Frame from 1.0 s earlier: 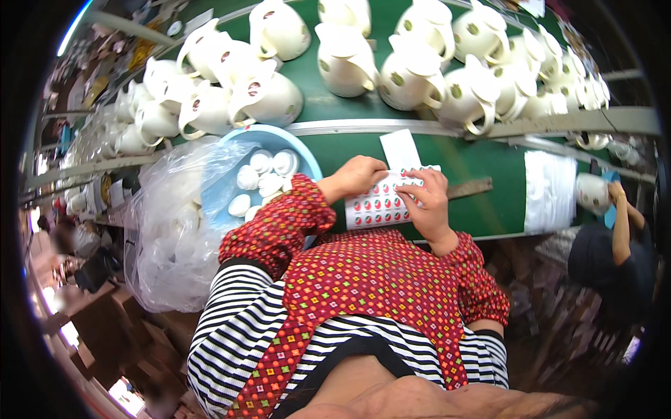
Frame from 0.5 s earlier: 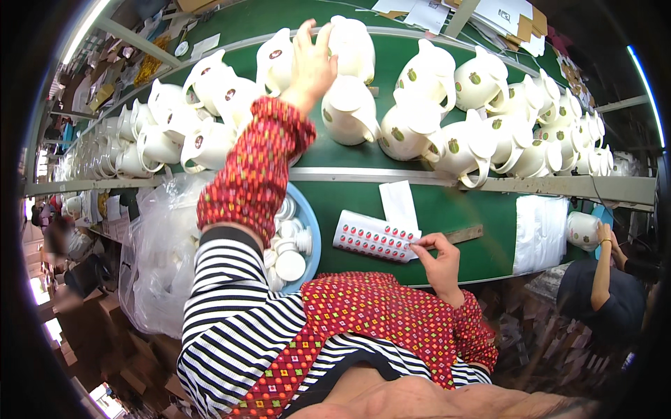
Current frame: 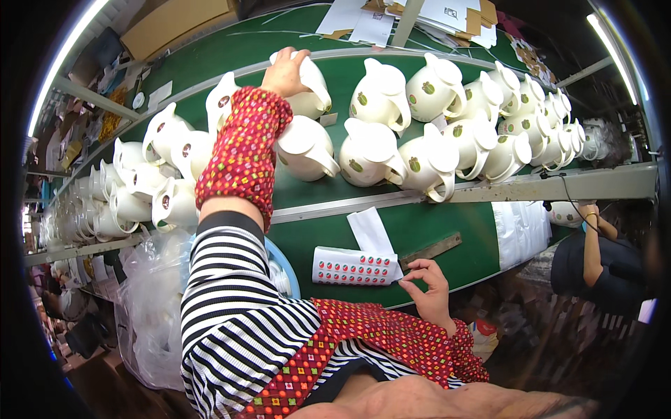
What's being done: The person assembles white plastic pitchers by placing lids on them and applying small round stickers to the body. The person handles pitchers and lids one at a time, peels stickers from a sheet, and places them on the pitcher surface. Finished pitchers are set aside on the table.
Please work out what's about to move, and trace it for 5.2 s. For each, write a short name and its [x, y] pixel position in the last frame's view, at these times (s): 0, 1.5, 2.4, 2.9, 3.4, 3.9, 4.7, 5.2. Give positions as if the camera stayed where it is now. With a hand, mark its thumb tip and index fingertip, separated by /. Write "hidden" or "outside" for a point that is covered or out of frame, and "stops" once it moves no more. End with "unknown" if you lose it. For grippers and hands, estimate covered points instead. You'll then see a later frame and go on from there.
white plastic pitcher: [302, 86] [323, 294] [313, 114] [326, 94] [307, 97] stops
small round red sticker: [402, 280] [346, 346] hidden hidden hidden hidden hidden hidden
left hand: [305, 88]/[306, 51] [324, 252]/[340, 236] [307, 80]/[303, 22] [331, 97]/[334, 54] [210, 212]/[200, 197] [243, 264]/[232, 243] [243, 256]/[225, 238] [242, 263]/[228, 256]
right hand: [401, 285]/[406, 279] [347, 358]/[350, 343] [388, 299]/[412, 255] [396, 284]/[408, 255] [340, 286]/[337, 268] [259, 254]/[252, 249] [234, 191]/[215, 159] [241, 193]/[212, 180]

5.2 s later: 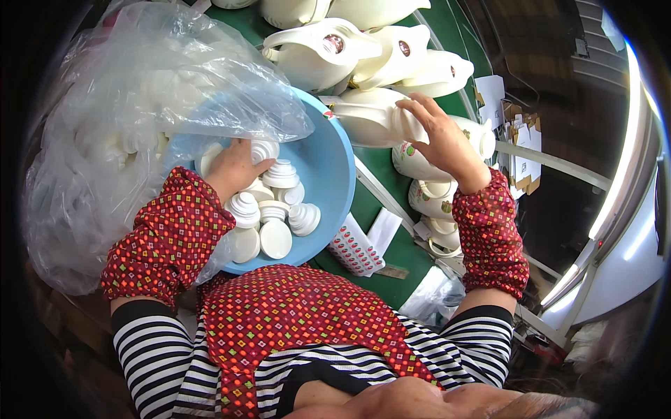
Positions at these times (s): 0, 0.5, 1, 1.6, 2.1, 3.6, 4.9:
white screw lid: hidden hidden hidden [323, 177] [420, 147] [458, 75] hidden
white screw lid: [262, 150] [285, 168] [308, 174] [299, 187] [400, 151] [379, 97] [415, 49]
white screw lid: hidden hidden hidden [265, 209] [360, 180] [347, 131] [317, 276]
left hand: [269, 162]/[250, 136] [287, 181]/[278, 148] [312, 186]/[305, 158] [300, 187]/[314, 175] [412, 162]/[403, 134] [390, 93]/[374, 85] [342, 239]/[353, 252]
right hand: [406, 143]/[404, 103] [403, 136]/[415, 96] [408, 142]/[411, 99] [383, 117]/[417, 119] [394, 183]/[420, 114] [454, 92]/[459, 56] [410, 62]/[423, 32]

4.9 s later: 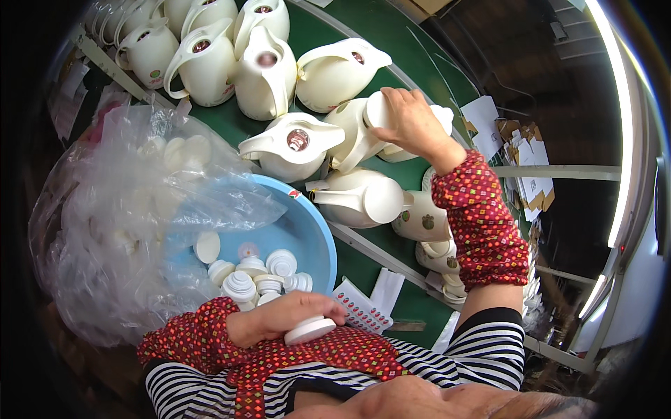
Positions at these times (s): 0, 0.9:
white screw lid: [309, 330] [272, 315]
left hand: [327, 301]/[342, 310] [270, 338]/[263, 304]

